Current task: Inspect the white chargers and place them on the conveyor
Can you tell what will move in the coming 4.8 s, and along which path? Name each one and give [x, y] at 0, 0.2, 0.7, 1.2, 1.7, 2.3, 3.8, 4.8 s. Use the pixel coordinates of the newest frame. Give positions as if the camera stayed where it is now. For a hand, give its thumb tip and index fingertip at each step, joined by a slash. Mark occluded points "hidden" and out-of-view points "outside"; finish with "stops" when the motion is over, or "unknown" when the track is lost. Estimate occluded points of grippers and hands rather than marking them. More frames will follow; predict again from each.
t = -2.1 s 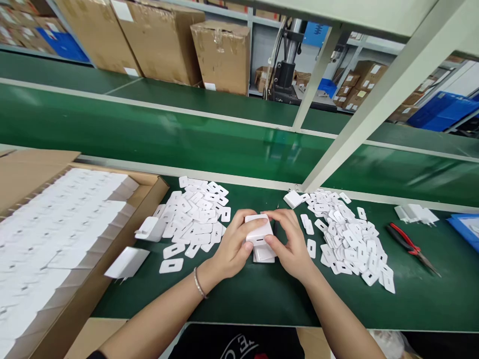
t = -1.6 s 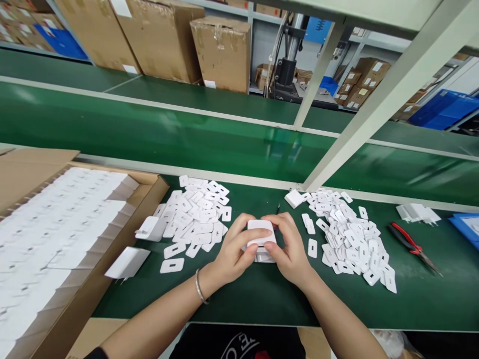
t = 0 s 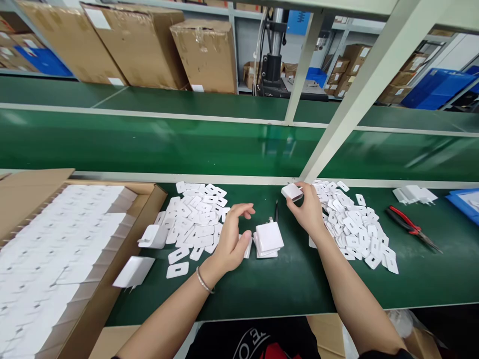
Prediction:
white charger: [292, 191] [277, 206] [250, 227] [244, 220] [240, 220] [244, 218] [241, 229] [245, 230]
thin black hand tool: [275, 210] [275, 210] [275, 210] [275, 210] [275, 210] hidden [295, 242] [285, 247]
white slotted cover plate: [312, 241] [312, 240] [312, 239] [316, 236] [308, 236] hidden hidden [297, 228]
left hand: [251, 229]/[254, 206] [260, 234]/[253, 211] [256, 231]/[256, 216] [249, 228]/[248, 211] [244, 229]/[246, 211] [245, 222]/[246, 205] [245, 239]/[248, 216] [250, 240]/[252, 217]
right hand: [290, 197]/[294, 185] [275, 211]/[287, 190] [308, 225]/[315, 226] [317, 234]/[313, 231] [310, 237]/[313, 236] [275, 212]/[272, 206] [267, 236]/[258, 231] [264, 234]/[257, 239]

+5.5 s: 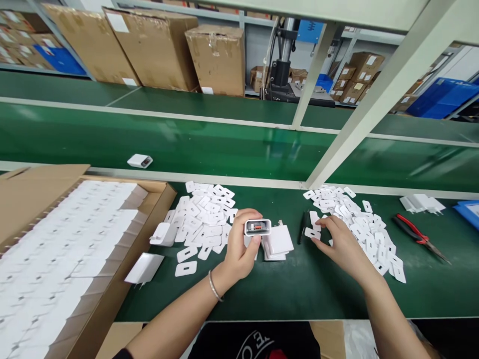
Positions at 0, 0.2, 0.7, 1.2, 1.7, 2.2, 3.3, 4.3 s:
white charger: [257, 227] [258, 228] [258, 227] [255, 228] [255, 242] [283, 242] [280, 235] [280, 230]
white slotted cover plate: [312, 233] [315, 233] [289, 214] [255, 226] [258, 255] [284, 256] hidden hidden
left hand: [258, 234]/[261, 220] [259, 234]/[262, 221] [259, 232]/[262, 219] [247, 233]/[257, 218] [251, 261]/[259, 235] [282, 259]/[297, 242] [280, 248]/[282, 225] [281, 250]/[273, 229]
right hand: [314, 236]/[313, 227] [316, 237]/[315, 234] [299, 221]/[283, 208] [265, 234]/[246, 226] [261, 247]/[256, 219] [287, 252]/[286, 226] [284, 245]/[280, 219] [287, 229]/[280, 240]

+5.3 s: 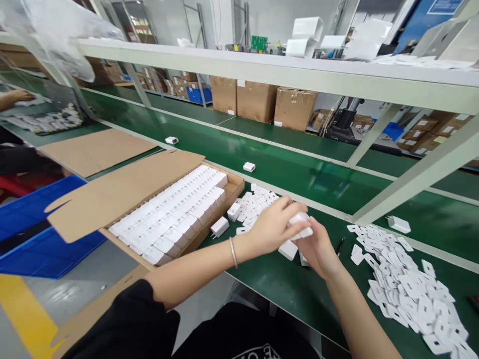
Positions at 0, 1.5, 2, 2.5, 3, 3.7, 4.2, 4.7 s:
white charger: [300, 225] [233, 180] [231, 177] [231, 176] [231, 180] hidden hidden hidden
white charger: [249, 167] [249, 167] [284, 170] [303, 193] [320, 201] [319, 204] [321, 209] [321, 210]
left hand: [307, 219]/[305, 212] [238, 177]/[235, 175] [237, 173]/[234, 175] [236, 174]/[232, 176] [237, 179]/[232, 178] [239, 177]/[240, 165] [235, 178]/[233, 168] [235, 178]/[235, 170]
right hand: [308, 214]/[288, 215] [300, 200]/[304, 195] [297, 188]/[301, 183] [312, 214]/[316, 207] stops

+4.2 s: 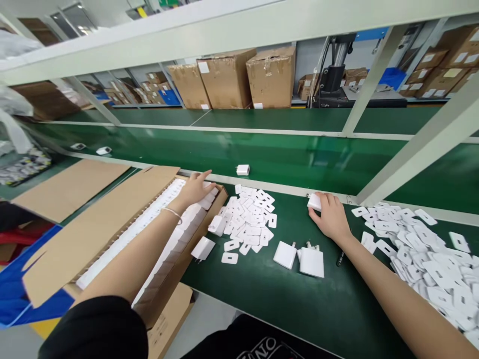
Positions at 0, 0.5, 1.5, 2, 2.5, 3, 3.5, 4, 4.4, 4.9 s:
white charger: [242, 170] [242, 170] [242, 170] [242, 170] [333, 179] [318, 195] [323, 197] stops
left hand: [213, 182]/[210, 171] [211, 183]/[212, 173] [216, 193]/[214, 176] [212, 197]/[198, 178] [212, 199]/[199, 179] [216, 192]/[200, 178] [215, 186]/[200, 180] [206, 201]/[212, 188] [208, 201]/[214, 189] [215, 189]/[202, 179]
right hand: [311, 205]/[315, 195] [311, 205]/[314, 195] [311, 206]/[314, 195] [312, 204]/[315, 194] [329, 180]/[335, 173] [311, 200]/[320, 187] [334, 217]/[334, 208] [330, 220]/[327, 213] [330, 220]/[327, 216] [330, 221]/[326, 217]

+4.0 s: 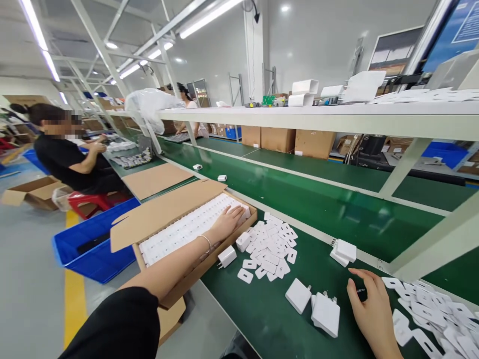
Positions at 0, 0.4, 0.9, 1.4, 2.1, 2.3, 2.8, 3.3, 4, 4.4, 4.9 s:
white charger: [326, 314] [326, 314] [326, 314] [326, 319] [333, 336] [334, 327] [332, 315] [316, 353] [316, 328] [310, 317] [310, 313]
white charger: [315, 304] [315, 304] [315, 304] [315, 304] [315, 304] [315, 304] [315, 304] [302, 322] [305, 320] [226, 263] [183, 264]
white charger: [298, 295] [298, 295] [298, 295] [298, 295] [293, 313] [240, 285] [170, 280] [166, 288] stops
left hand: [237, 221]/[245, 211] [239, 221]/[246, 213] [247, 213]/[240, 201] [252, 215]/[247, 206] [302, 331]/[296, 306] [239, 292]/[235, 274] [169, 283]/[177, 270] [302, 333]/[306, 302] [301, 308]/[311, 301] [222, 272]/[225, 259] [195, 265]/[197, 262]
right hand: [351, 278]/[349, 270] [351, 279]/[348, 273] [351, 279]/[347, 274] [324, 301]/[327, 301] [327, 325]/[324, 298] [328, 316]/[324, 289] [328, 302]/[325, 279] [320, 346]/[299, 297] [313, 315]/[302, 299] [313, 302]/[306, 297] [313, 302]/[303, 294]

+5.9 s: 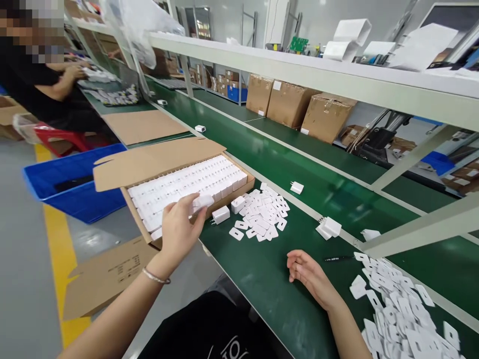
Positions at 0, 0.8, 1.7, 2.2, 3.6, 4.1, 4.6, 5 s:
white charger: [332, 226] [332, 226] [334, 229] [329, 241] [314, 241] [315, 248] stops
thin black hand tool: [338, 258] [338, 258] [338, 258] [338, 258] [323, 261] [369, 269] [353, 266] [354, 266]
white slotted cover plate: hidden hidden [351, 262] [362, 262] hidden [344, 259] hidden hidden
left hand: [206, 208]/[202, 198] [212, 206]/[210, 201] [335, 243]/[342, 228] [324, 235]/[335, 237] [311, 237]/[315, 244] [313, 243]/[316, 250] [315, 247]/[317, 252] [315, 247]/[318, 253]
right hand: [297, 261]/[288, 256] [296, 256]/[290, 255] [351, 263]/[351, 263] [360, 266]/[356, 261] [334, 260]/[326, 255] [357, 252]/[348, 246] [342, 256]/[330, 253] [340, 255]/[330, 254]

